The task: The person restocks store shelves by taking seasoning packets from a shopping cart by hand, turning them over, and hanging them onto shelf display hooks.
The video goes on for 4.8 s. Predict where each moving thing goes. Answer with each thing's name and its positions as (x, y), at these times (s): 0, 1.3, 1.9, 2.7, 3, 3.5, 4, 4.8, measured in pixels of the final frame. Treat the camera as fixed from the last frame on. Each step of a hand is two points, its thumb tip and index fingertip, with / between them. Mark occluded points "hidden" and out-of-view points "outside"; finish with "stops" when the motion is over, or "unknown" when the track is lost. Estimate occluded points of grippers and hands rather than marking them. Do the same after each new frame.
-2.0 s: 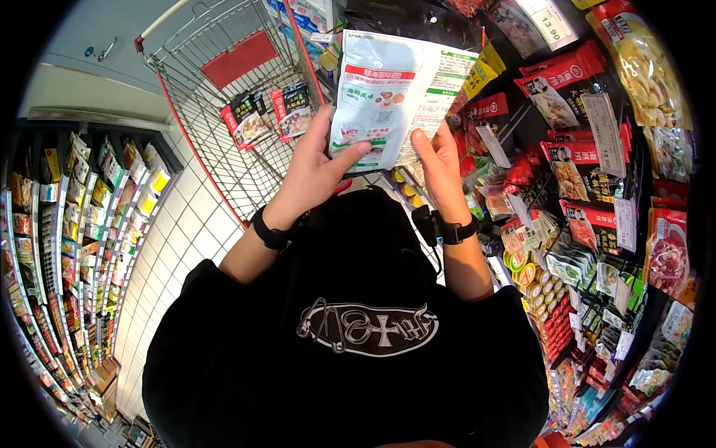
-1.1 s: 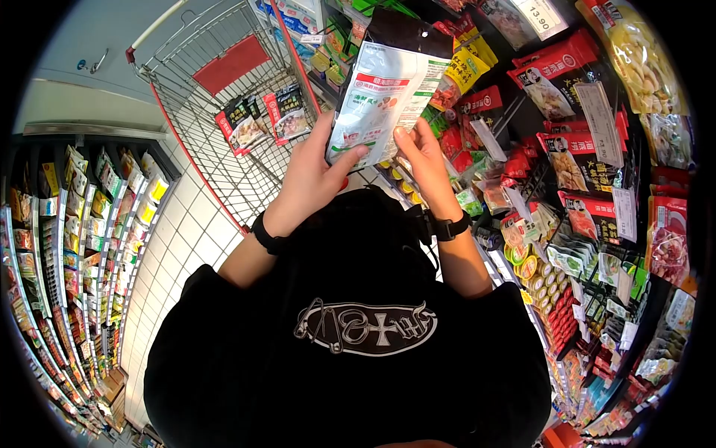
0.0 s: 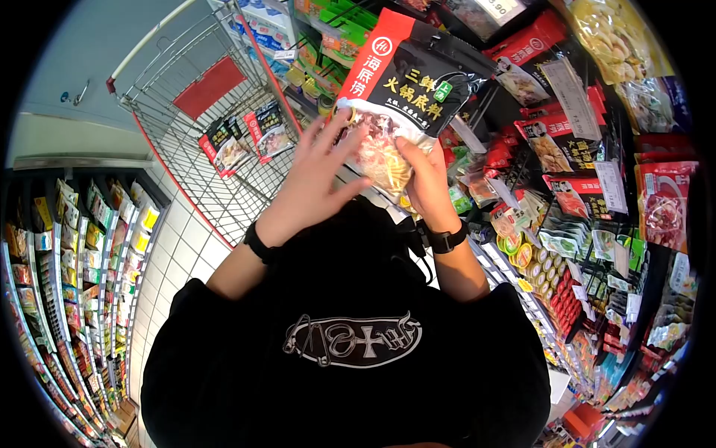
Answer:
red and black three-delicacy hot pot base packet: (405, 101) (460, 47) (466, 46) (465, 7) (457, 17) (472, 4) (479, 3) (479, 15)
left hand: (367, 185)/(369, 129) (469, 4)/outside (480, 6)/outside (436, 87)/(444, 62) (324, 141)/(321, 121) (244, 176)/(237, 161) (226, 182)/(217, 169) (247, 180)/(245, 182)
right hand: (402, 139)/(403, 116) (469, 72)/(460, 60) (474, 69)/(465, 56) (466, 45)/(485, 44) (436, 53)/(450, 38) (451, 7)/outside (450, 2)/outside (254, 145)/(259, 138)

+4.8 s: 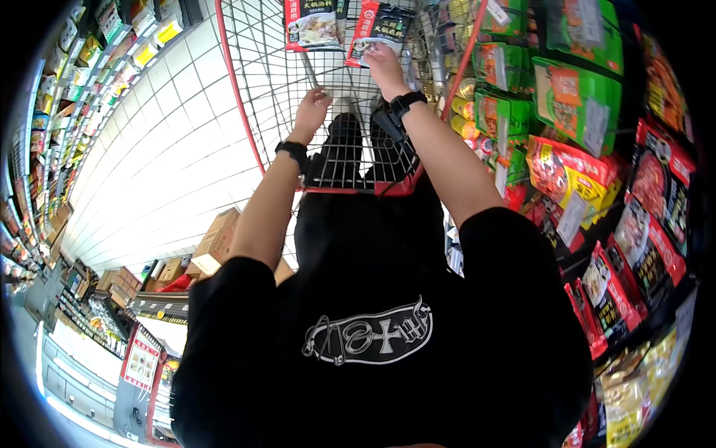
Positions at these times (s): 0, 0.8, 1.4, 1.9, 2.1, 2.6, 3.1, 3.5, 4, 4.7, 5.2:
red and black three-delicacy hot pot base packet: (379, 34) (377, 40) (382, 54) (475, 175) (508, 228) (516, 274) (517, 263) (521, 255) (525, 252) (514, 245) (510, 246)
left hand: (330, 96)/(322, 89) (318, 105)/(317, 98) (297, 125)/(297, 95) (430, 282)/(443, 255) (471, 322)/(483, 304) (493, 343)/(498, 331) (495, 342)/(502, 322) (499, 332)/(503, 316) (500, 342)/(508, 317) (498, 337)/(503, 311) (482, 342)/(493, 316)
right hand: (365, 55)/(373, 46) (383, 59)/(387, 61) (400, 134)/(399, 117) (459, 297)/(471, 269) (484, 327)/(491, 307) (502, 353)/(502, 336) (499, 350)/(502, 331) (505, 348)/(509, 326) (514, 352)/(516, 327) (513, 344)/(513, 320) (487, 342)/(504, 327)

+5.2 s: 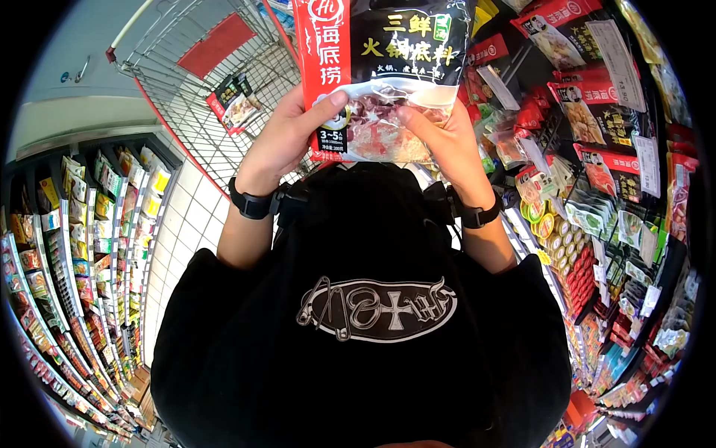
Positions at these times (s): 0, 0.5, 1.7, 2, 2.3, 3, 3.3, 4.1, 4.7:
red and black three-delicacy hot pot base packet: (385, 72) (387, 79) (388, 63) (352, 68) (340, 70) (365, 82) (369, 83) (365, 90) (375, 82)
left hand: (340, 92)/(351, 83) (338, 95)/(350, 88) (357, 101)/(328, 47) (374, 117)/(376, 86) (338, 103)/(337, 76) (314, 70)/(324, 54) (319, 74)/(326, 56) (321, 76)/(327, 68) (351, 99)/(352, 77)
right hand: (400, 112)/(401, 87) (413, 107)/(401, 92) (403, 103)/(406, 67) (361, 135)/(370, 84) (402, 96)/(414, 61) (404, 106)/(423, 65) (401, 109)/(417, 69) (393, 113)/(408, 75) (408, 105)/(417, 72)

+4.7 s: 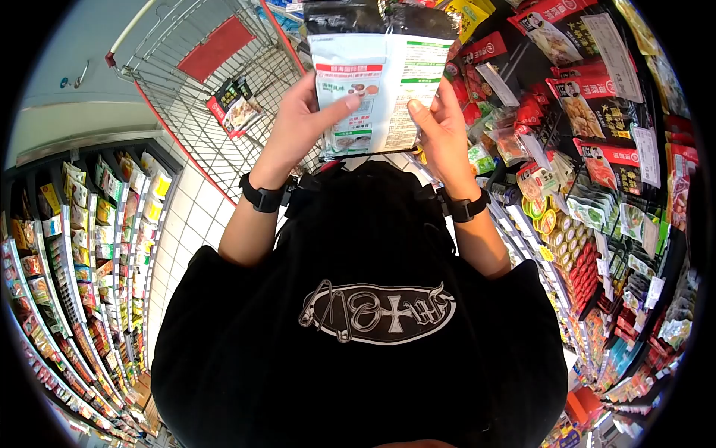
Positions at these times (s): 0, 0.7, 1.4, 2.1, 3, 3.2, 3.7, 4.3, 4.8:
red and black three-delicacy hot pot base packet: (378, 81) (415, 60) (448, 60) (515, 79) (517, 101) (500, 88) (463, 19) (493, 8) outside
left hand: (355, 97)/(355, 76) (406, 138)/(424, 88) (403, 109)/(401, 67) (466, 73)/(475, 50) (580, 55)/(579, 28) (554, 33)/(553, 7) outside outside outside
right hand: (411, 103)/(418, 70) (407, 105)/(413, 77) (451, 102)/(460, 80) (551, 121)/(535, 108) (556, 151)/(547, 136) (547, 133)/(534, 119) (515, 52)/(500, 42) (496, 13)/(487, 4) (490, 11)/(485, 1)

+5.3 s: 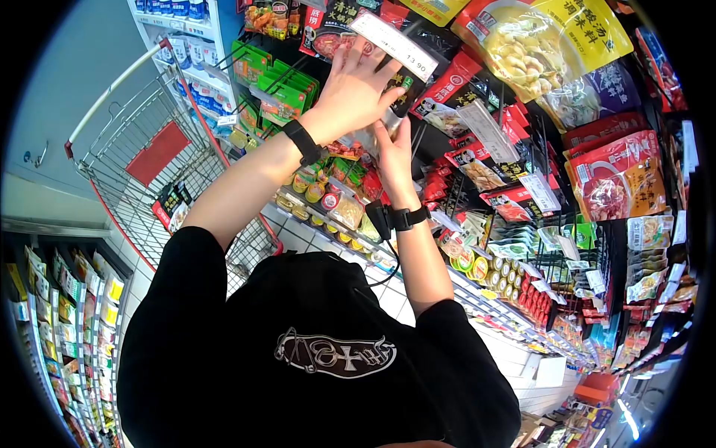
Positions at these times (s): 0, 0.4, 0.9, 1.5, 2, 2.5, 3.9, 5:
red and black three-delicacy hot pot base packet: (375, 90) (391, 61) (391, 61) (391, 61) (391, 61) (391, 61) hidden hidden
red and black clear-broth hot pot soup packet: (173, 207) (173, 207) (173, 207) (173, 207) (179, 221) (173, 221) (329, 182) (399, 187)
left hand: (399, 91)/(397, 60) (343, 117)/(356, 95) (215, 229)/(209, 220) (200, 251)/(201, 256) (192, 257)/(194, 258) (181, 254)/(185, 255) (312, 211)/(305, 191) (369, 223)/(367, 184)
right hand: (380, 121)/(392, 106) (369, 113)/(386, 87) (332, 82)/(356, 61) (208, 192)/(207, 182) (192, 220)/(199, 217) (188, 217)/(190, 218) (344, 214)/(338, 205) (412, 225)/(434, 192)

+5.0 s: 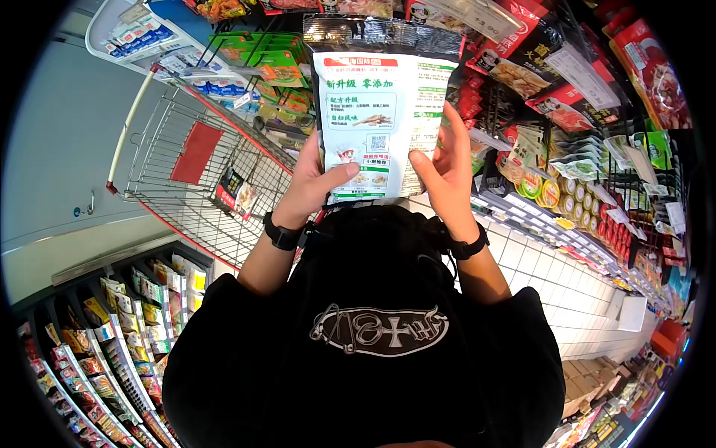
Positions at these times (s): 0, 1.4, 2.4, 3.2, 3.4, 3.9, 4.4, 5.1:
red and black clear-broth hot pot soup packet: (378, 112) (351, 116) (390, 106) (384, 112) (383, 110) (383, 110) (381, 113) (372, 113)
left hand: (355, 165)/(347, 120) (334, 175)/(324, 125) (385, 194)/(391, 137) (355, 168)/(339, 114) (352, 168)/(337, 118) (351, 165)/(326, 119) (360, 176)/(355, 150) (352, 175)/(347, 150)
right hand: (411, 155)/(435, 106) (388, 161)/(402, 125) (390, 139)/(392, 114) (417, 129)/(410, 109) (406, 137)/(410, 110) (398, 144)/(407, 114) (398, 148)/(404, 117) (387, 162)/(389, 144)

